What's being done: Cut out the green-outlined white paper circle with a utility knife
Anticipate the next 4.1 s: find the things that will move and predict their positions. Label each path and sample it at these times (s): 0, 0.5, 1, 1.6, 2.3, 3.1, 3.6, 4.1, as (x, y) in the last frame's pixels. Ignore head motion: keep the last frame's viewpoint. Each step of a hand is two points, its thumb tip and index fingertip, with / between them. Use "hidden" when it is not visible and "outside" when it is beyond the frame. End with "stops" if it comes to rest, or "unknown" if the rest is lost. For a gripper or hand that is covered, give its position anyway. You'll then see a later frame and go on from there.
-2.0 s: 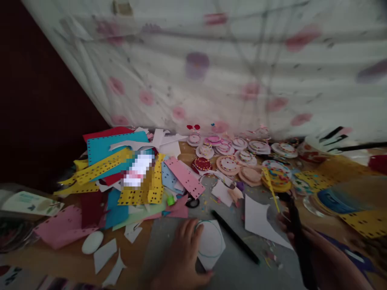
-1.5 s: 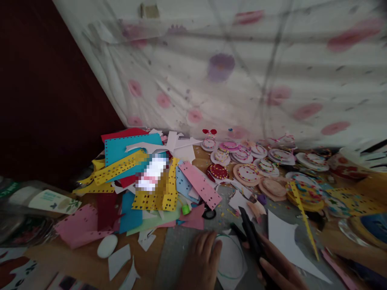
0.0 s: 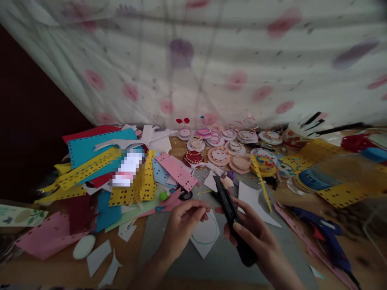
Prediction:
white paper with green circle: (205, 231) (205, 231) (205, 231) (205, 230) (204, 223) (204, 227) stops
black utility knife: (233, 220) (285, 224) (277, 227) (246, 210) (237, 219) (232, 221) (230, 218) (231, 221)
left hand: (206, 207)/(209, 206) (208, 201)/(209, 195) (206, 195)/(203, 200) (211, 262)/(211, 221) (198, 252)/(207, 226) (201, 254)/(207, 230) stops
right hand: (234, 220)/(229, 198) (287, 223)/(280, 204) (278, 224)/(270, 206) (247, 215)/(244, 199) (247, 231)/(232, 209) (251, 232)/(221, 214) (260, 233)/(221, 212) (264, 239)/(224, 214)

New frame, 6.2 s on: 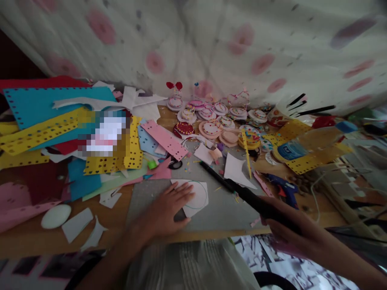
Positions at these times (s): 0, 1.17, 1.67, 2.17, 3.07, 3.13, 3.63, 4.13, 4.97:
black utility knife: (261, 206) (223, 211) (222, 207) (224, 202) (225, 192) (224, 192) (223, 189) (222, 186) (226, 173)
left hand: (186, 216)/(197, 195) (193, 216)/(192, 180) stops
right hand: (267, 218)/(253, 193) (242, 217)/(212, 206) (248, 214)/(214, 204) (249, 203)/(219, 201) (239, 190)/(217, 193) (238, 190)/(217, 192) (235, 185)/(214, 190) (235, 180)/(215, 188) (234, 169)/(220, 165)

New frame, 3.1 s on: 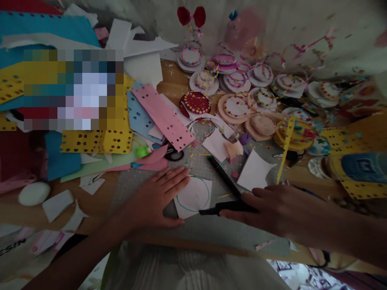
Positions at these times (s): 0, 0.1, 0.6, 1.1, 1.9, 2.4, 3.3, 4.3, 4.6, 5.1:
black utility knife: (232, 208) (231, 208) (231, 205) (230, 199) (241, 182) (235, 239) (205, 240) (207, 235) (210, 234) (230, 226)
left hand: (183, 221)/(192, 178) (183, 221)/(192, 178) (183, 221)/(192, 179) (182, 220)/(192, 179) (183, 222)/(190, 178) (190, 219)/(187, 179) (171, 225)/(177, 200) (170, 221)/(178, 198) (169, 221)/(178, 198) (166, 220)/(176, 198)
right hand: (253, 210)/(220, 209) (252, 209)/(220, 208) (250, 202)/(218, 205) (251, 195)/(220, 202) (255, 180)/(235, 168) (240, 256)/(225, 223) (216, 259)/(201, 226) (240, 270)/(200, 233) (251, 274)/(206, 233) unknown

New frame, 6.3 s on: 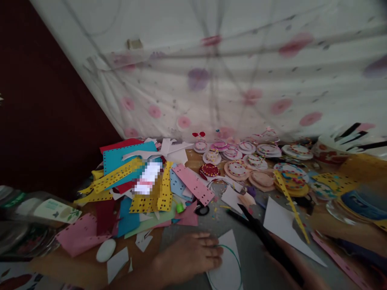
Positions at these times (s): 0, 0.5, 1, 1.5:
white paper with green circle: (226, 264) (226, 249) (228, 249) (229, 246)
black utility knife: (271, 245) (270, 247) (270, 248) (257, 249)
left hand: (212, 265)/(222, 263) (236, 273)/(232, 253) (225, 280)/(229, 264) (228, 277)/(230, 248)

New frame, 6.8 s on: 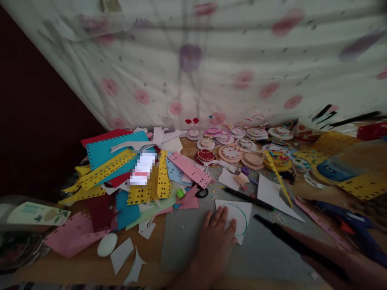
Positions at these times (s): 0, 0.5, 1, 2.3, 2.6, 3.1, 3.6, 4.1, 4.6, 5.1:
white paper with green circle: (234, 220) (228, 221) (228, 219) (216, 201) (218, 203) (220, 204) (217, 204) (221, 203) (227, 227) (221, 224)
black utility knife: hidden hidden (306, 238) (277, 221) stops
left hand: (237, 239)/(236, 222) (237, 244)/(228, 227) (233, 234)/(221, 201) (213, 193)/(217, 190) (214, 195)/(217, 194) (216, 196)/(219, 196) (215, 196)/(217, 197) (223, 207)/(225, 203) (219, 225)/(234, 210) (227, 215)/(225, 208)

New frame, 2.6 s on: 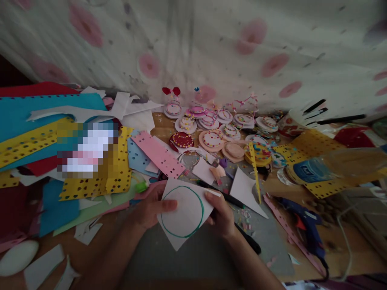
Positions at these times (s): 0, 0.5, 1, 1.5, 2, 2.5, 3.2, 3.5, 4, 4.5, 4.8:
white paper with green circle: (183, 212) (185, 214) (182, 213) (186, 215) (183, 273) (177, 260) (185, 286) (179, 256) (178, 235) (184, 229) (184, 245)
black utility knife: (248, 239) (248, 239) (248, 239) (248, 239) (248, 239) (248, 239) (248, 239) (248, 239) (229, 233) (246, 225) (247, 248)
left hand: (178, 203)/(185, 197) (180, 206)/(187, 199) (180, 205)/(184, 200) (187, 221)/(192, 213) (174, 262)/(198, 248) (188, 251)/(189, 227) (186, 269)/(202, 263) (189, 250)/(185, 241) (181, 232)/(170, 210) (186, 251)/(186, 218) (183, 261)/(187, 220)
right hand: (204, 191)/(206, 213) (209, 192)/(206, 216) (202, 198)/(196, 215) (204, 221)/(198, 217) (216, 248)/(200, 242) (204, 252)/(208, 255) (217, 257)/outside (199, 249)/(216, 266) (224, 233)/(229, 213) (247, 237)/(247, 222) (244, 255)/(241, 235)

